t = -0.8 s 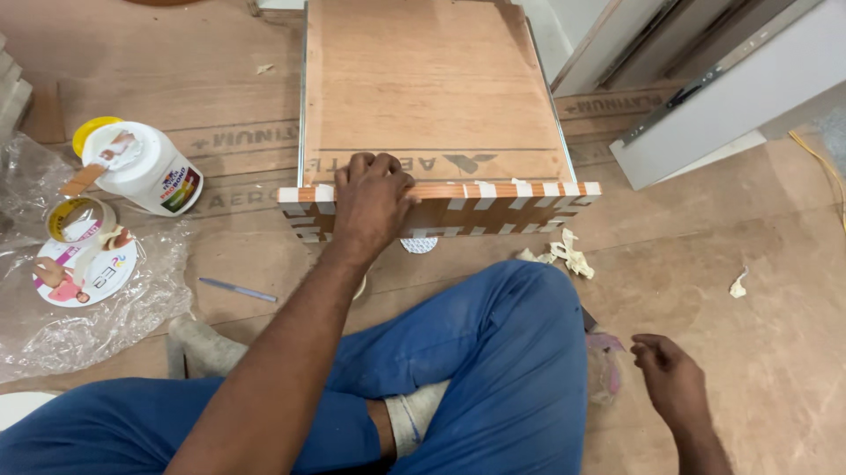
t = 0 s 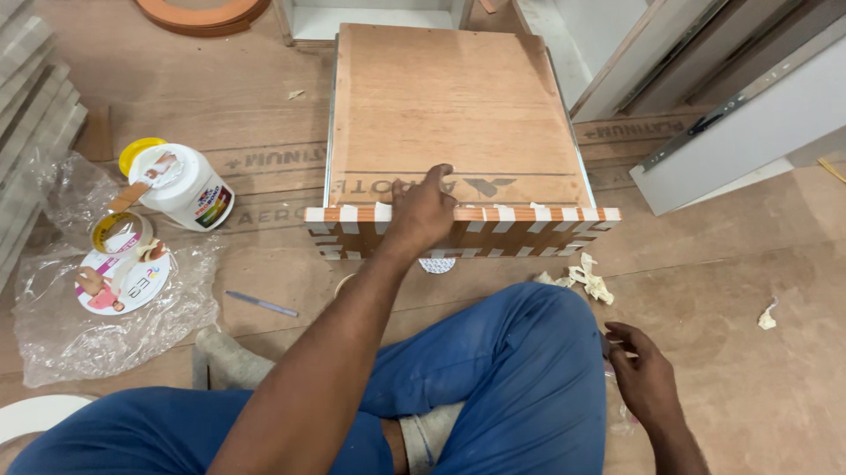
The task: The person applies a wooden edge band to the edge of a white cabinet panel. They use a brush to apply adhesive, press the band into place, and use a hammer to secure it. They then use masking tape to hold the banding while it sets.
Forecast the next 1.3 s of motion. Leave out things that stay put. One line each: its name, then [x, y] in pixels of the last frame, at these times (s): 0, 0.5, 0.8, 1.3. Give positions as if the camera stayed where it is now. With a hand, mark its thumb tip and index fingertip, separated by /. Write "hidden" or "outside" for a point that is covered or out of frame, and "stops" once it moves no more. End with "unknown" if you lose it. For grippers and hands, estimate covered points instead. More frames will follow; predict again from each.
left hand: [446, 199]/[446, 168] [551, 407]/[499, 305] [503, 368]/[440, 286] [513, 425]/[450, 323]
right hand: [617, 345]/[612, 324] [580, 246]/[509, 207] [509, 297]/[455, 247] [515, 269]/[455, 242]

